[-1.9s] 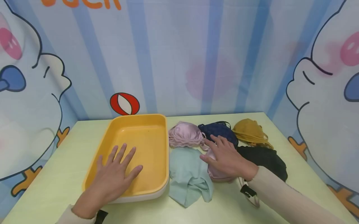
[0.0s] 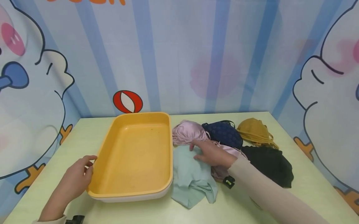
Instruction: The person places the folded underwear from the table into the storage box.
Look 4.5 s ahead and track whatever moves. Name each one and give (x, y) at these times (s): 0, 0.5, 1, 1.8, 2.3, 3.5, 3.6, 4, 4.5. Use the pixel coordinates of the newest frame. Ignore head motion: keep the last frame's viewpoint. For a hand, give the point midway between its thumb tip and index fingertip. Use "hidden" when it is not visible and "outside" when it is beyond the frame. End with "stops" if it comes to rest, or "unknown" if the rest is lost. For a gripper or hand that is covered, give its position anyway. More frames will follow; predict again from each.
mint green bra: (191, 170) (192, 164) (192, 142) (172, 106) (141, 133) (139, 172) stops
left hand: (102, 159) (101, 159) (101, 159) (102, 159) (102, 158) (108, 145) stops
right hand: (191, 151) (193, 147) (201, 131) (189, 109) (158, 130) (149, 163) (149, 165) (157, 162) (188, 147)

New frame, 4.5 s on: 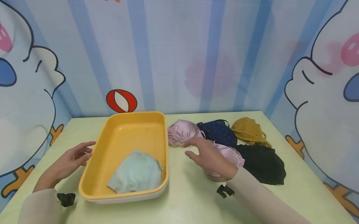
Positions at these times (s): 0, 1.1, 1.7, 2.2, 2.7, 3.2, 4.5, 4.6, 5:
pink satin bra with thin straps: (225, 159) (223, 162) (219, 164) (216, 163) (215, 161) (208, 145) (138, 112) (134, 120) (134, 152)
right hand: (184, 147) (223, 149) (219, 153) (217, 153) (214, 155) (213, 145) (155, 118) (151, 123) (145, 150)

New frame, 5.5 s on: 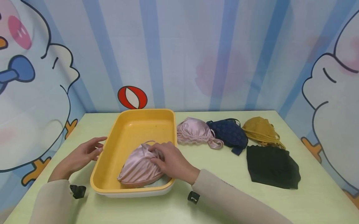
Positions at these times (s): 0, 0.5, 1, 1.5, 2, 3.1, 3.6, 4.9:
black bandeau bra: (273, 167) (273, 167) (273, 167) (273, 167) (273, 167) (273, 166) (271, 168) (262, 156)
right hand: (152, 152) (157, 154) (172, 145) (197, 134) (214, 135) (266, 145) (262, 153) (261, 146)

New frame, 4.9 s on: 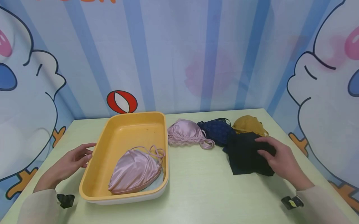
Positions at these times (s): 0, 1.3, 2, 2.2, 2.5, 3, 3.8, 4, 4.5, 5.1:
black bandeau bra: (250, 154) (216, 139) (174, 133) (160, 135) (144, 144) (136, 166) stops
right hand: (250, 144) (221, 131) (182, 126) (170, 128) (155, 135) (142, 148) (149, 149) (156, 142) (185, 121) (191, 117)

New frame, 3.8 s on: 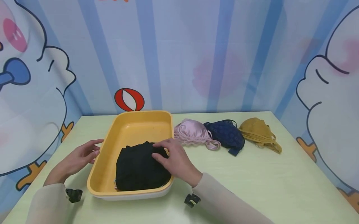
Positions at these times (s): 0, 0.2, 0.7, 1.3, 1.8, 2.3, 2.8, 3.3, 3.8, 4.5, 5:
pink bra with lace trim: (191, 132) (191, 132) (191, 132) (190, 132) (189, 133) (189, 136) (188, 137) (188, 138) (187, 138) (188, 135) (188, 129)
right hand: (155, 148) (163, 141) (192, 121) (197, 117) (194, 122) (191, 127) (190, 129) (190, 128) (188, 127) (187, 125) (187, 121)

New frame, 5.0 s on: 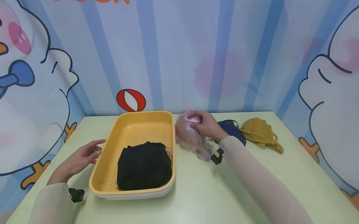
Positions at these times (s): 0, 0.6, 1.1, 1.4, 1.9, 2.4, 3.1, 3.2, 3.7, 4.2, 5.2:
pink bra with lace trim: (188, 129) (186, 106) (171, 86) (152, 86) (142, 116) (149, 130) (148, 134) (147, 134) (150, 134) stops
navy blue bra: (232, 131) (232, 131) (232, 131) (232, 131) (232, 131) (232, 131) (232, 131) (232, 131) (232, 131) (232, 131) (221, 139)
right hand: (188, 121) (188, 103) (174, 89) (158, 90) (146, 115) (151, 127) (156, 127) (159, 126) (182, 119) (206, 120) (218, 131)

